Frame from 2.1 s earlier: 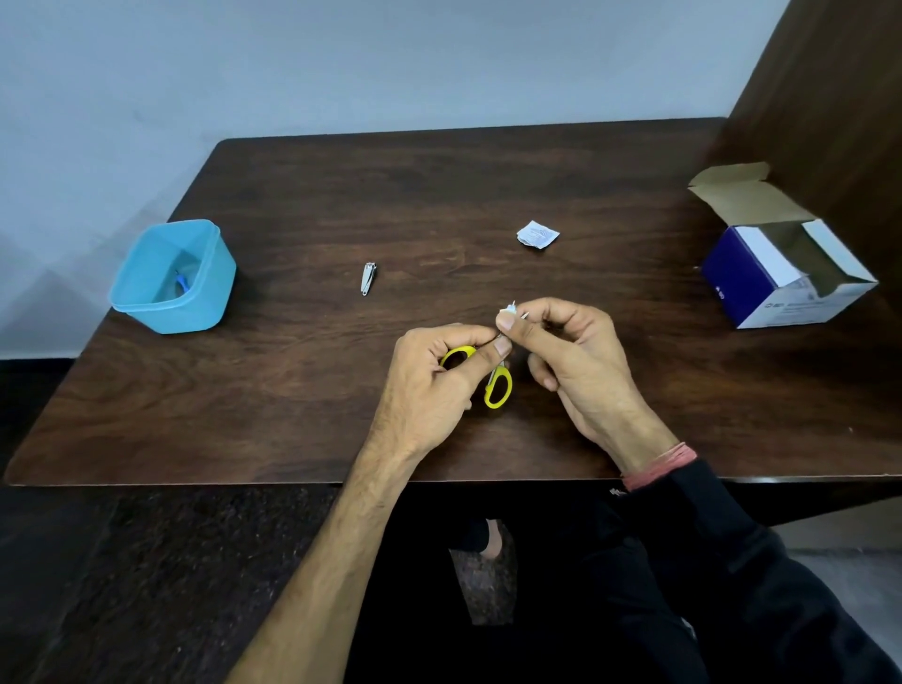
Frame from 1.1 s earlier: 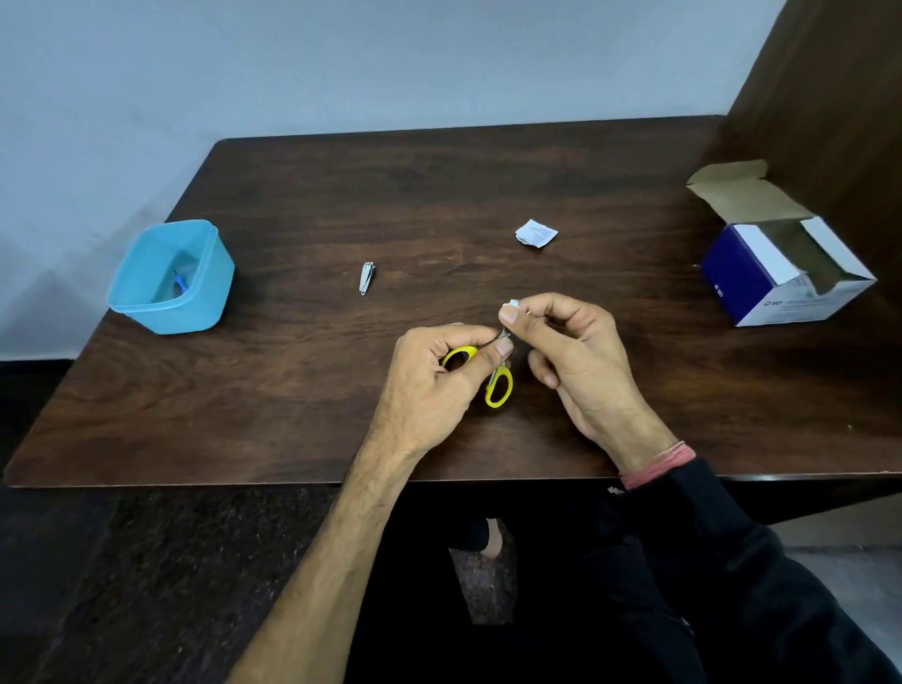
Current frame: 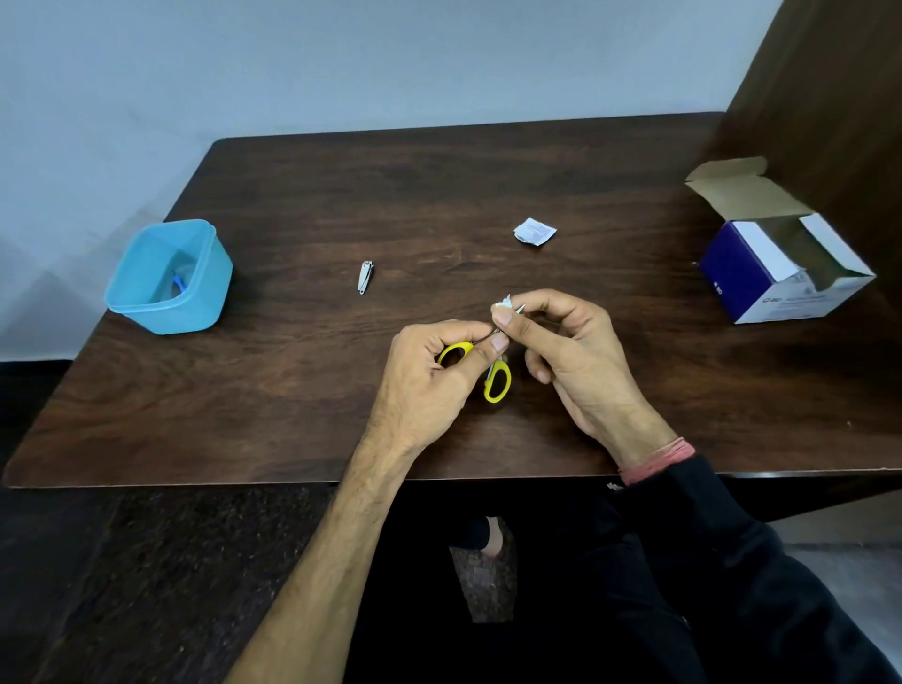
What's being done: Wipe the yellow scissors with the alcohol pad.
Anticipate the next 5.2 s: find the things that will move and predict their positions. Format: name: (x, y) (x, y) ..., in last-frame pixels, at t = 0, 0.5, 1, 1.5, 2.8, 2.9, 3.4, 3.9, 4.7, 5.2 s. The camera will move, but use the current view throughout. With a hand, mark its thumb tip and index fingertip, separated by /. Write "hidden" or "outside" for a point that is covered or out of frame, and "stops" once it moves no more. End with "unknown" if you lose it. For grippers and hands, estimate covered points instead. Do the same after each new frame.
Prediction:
small white alcohol pad: (505, 303) (509, 302) (510, 302) (510, 302) (517, 294) (520, 290) (517, 290) (506, 305) stops
right hand: (503, 317)/(503, 314) (508, 313)/(509, 317) (509, 314)/(510, 320) (513, 310)/(512, 318) (516, 307)/(516, 314) (521, 302)/(519, 312) (526, 300)/(515, 305) (507, 317)/(509, 322) stops

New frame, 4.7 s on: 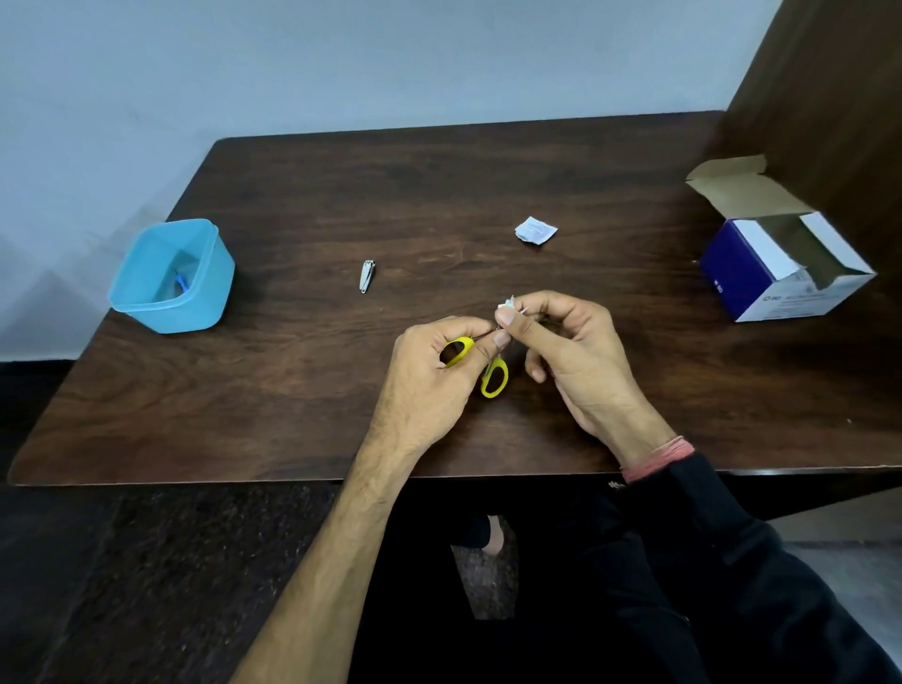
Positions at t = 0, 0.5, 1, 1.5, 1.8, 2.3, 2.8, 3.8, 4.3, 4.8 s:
yellow-handled scissors: (489, 347) (491, 347) (491, 349) (490, 348) (491, 345) (467, 319) (483, 327) (485, 325) (479, 323) (472, 325)
small white alcohol pad: (507, 305) (509, 302) (508, 301) (508, 300) (514, 296) (495, 302) (487, 308) (491, 308) (485, 313) (479, 321)
left hand: (499, 333)/(502, 346) (502, 333)/(503, 344) (499, 339)/(499, 347) (497, 335)/(500, 347) (503, 333)/(505, 340) (455, 306)/(478, 308) (469, 318)/(471, 306) (470, 321)/(472, 316) (463, 315)/(468, 305) (464, 317)/(473, 301)
right hand: (505, 316)/(506, 319) (508, 313)/(507, 320) (509, 311)/(508, 320) (511, 310)/(507, 320) (518, 303)/(512, 309) (507, 306)/(500, 302) (496, 314)/(494, 308) (498, 313)/(494, 304) (500, 310)/(494, 319) (476, 333)/(477, 334)

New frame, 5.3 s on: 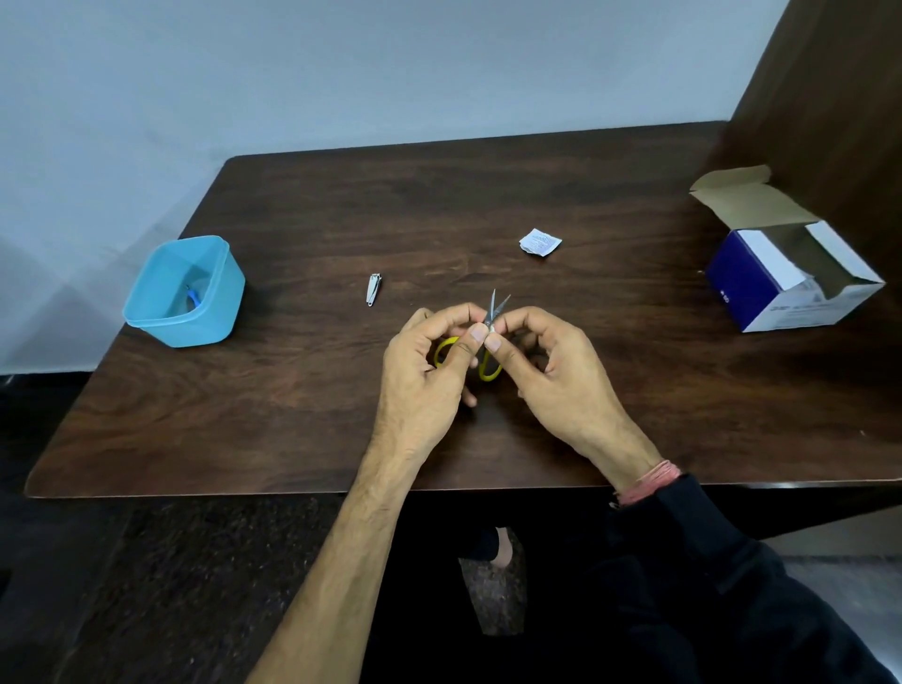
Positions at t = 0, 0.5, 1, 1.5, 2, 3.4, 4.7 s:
yellow-handled scissors: (482, 337) (476, 342) (477, 339) (471, 350) stops
small white alcohol pad: (489, 330) (483, 344) (485, 337) (483, 340) (482, 343) (479, 349) (478, 341)
left hand: (477, 331)/(484, 314) (472, 332)/(482, 320) (468, 334)/(477, 325) (469, 332)/(487, 324) (456, 329)/(475, 322) (457, 335)/(478, 326) (460, 336)/(481, 330)
right hand: (489, 340)/(493, 342) (486, 355)/(490, 353) (486, 352)/(486, 348) (482, 350)/(490, 349) (487, 347)/(494, 350) (478, 357)/(485, 348) (476, 354)/(483, 353)

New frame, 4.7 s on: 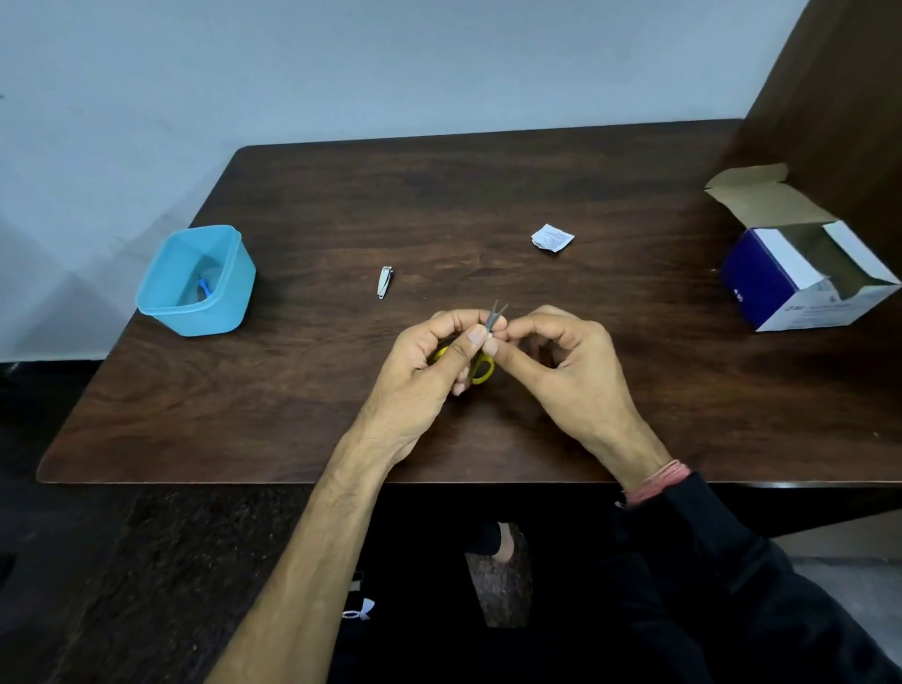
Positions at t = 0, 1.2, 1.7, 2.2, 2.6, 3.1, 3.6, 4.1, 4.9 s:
yellow-handled scissors: (481, 343) (458, 330) (460, 331) (472, 335) (465, 333) (465, 336) (460, 331) (466, 324) (470, 331)
small white alcohol pad: (492, 336) (492, 336) (481, 347) (482, 348) (482, 356) stops
left hand: (473, 331)/(495, 325) (446, 315)/(469, 308) (444, 313)/(467, 308) (462, 320)/(481, 313) (454, 318)/(474, 312) (456, 321)/(477, 316) (446, 312)/(465, 309) (448, 313)/(468, 311) (457, 321)/(470, 317)
right hand: (490, 349)/(496, 348) (499, 337)/(494, 337) (487, 352)/(479, 348) (485, 355)/(491, 350) (478, 363)/(479, 358) (482, 364)/(483, 359) (480, 365)/(488, 357) (482, 363)/(486, 358) (490, 369)/(481, 366)

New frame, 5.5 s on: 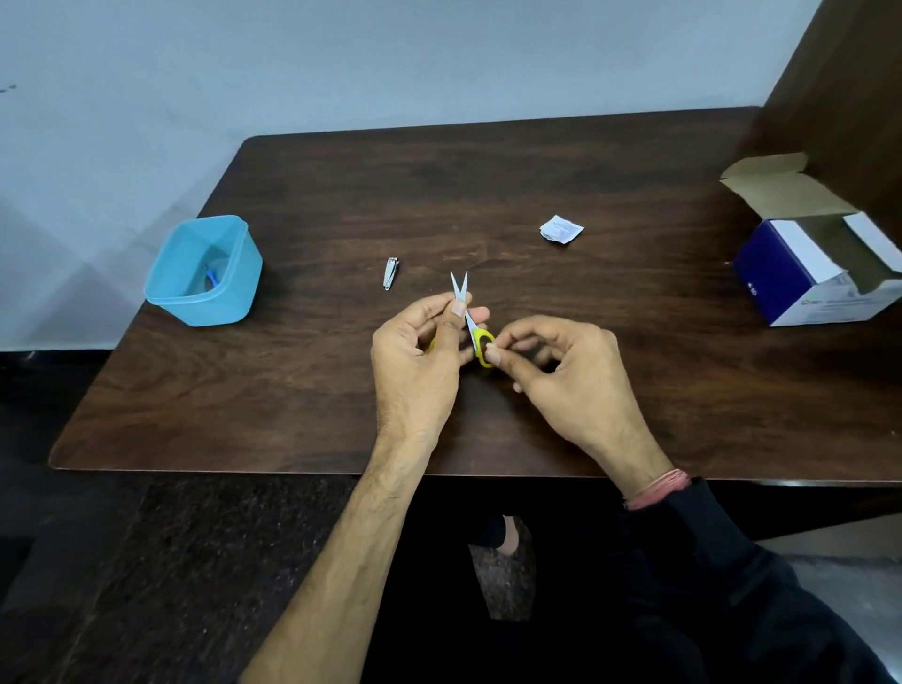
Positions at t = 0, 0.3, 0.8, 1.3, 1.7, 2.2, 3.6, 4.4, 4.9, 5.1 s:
yellow-handled scissors: (468, 320) (477, 323) (473, 325) (473, 325) (466, 325) (463, 325) (494, 315) (497, 324) (500, 333) (506, 338)
small white alcohol pad: (489, 347) (495, 344) (505, 338) (501, 341) (498, 341) (495, 341) hidden (539, 303) stops
left hand: (453, 309)/(465, 304) (466, 313)/(477, 308) (463, 317)/(474, 312) (463, 318)/(472, 312) (456, 318)/(465, 313) (449, 313)/(459, 310) (476, 332)/(464, 344) (484, 348)/(494, 341) (492, 357)/(501, 343) (493, 363)/(496, 347)
right hand: (491, 354)/(500, 352) (502, 343)/(511, 343) (507, 339)/(513, 335) (516, 341)/(506, 335) (511, 344)/(502, 341) (510, 342)/(503, 339) (514, 330)/(507, 329) (550, 308)/(548, 303) stops

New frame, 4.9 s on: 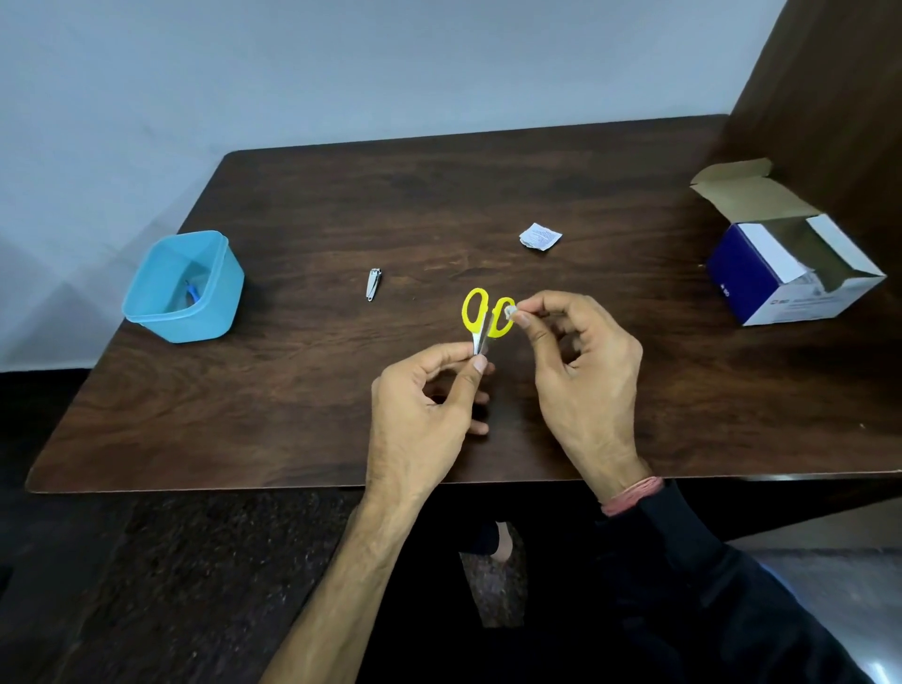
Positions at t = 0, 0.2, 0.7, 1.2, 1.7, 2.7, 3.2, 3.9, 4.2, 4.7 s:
small white alcohol pad: (510, 310) (514, 313) (501, 323) (505, 315) (520, 302) (493, 328) (487, 335) (494, 328) (491, 326) (498, 318)
right hand: (527, 313)/(528, 310) (526, 315)/(526, 313) (515, 324)/(509, 322) (519, 321)/(514, 318) (533, 312)/(527, 310) (511, 331)/(500, 325) (507, 334)/(498, 330) (511, 325)/(500, 323) (516, 320)/(505, 317) (521, 323)/(510, 317)

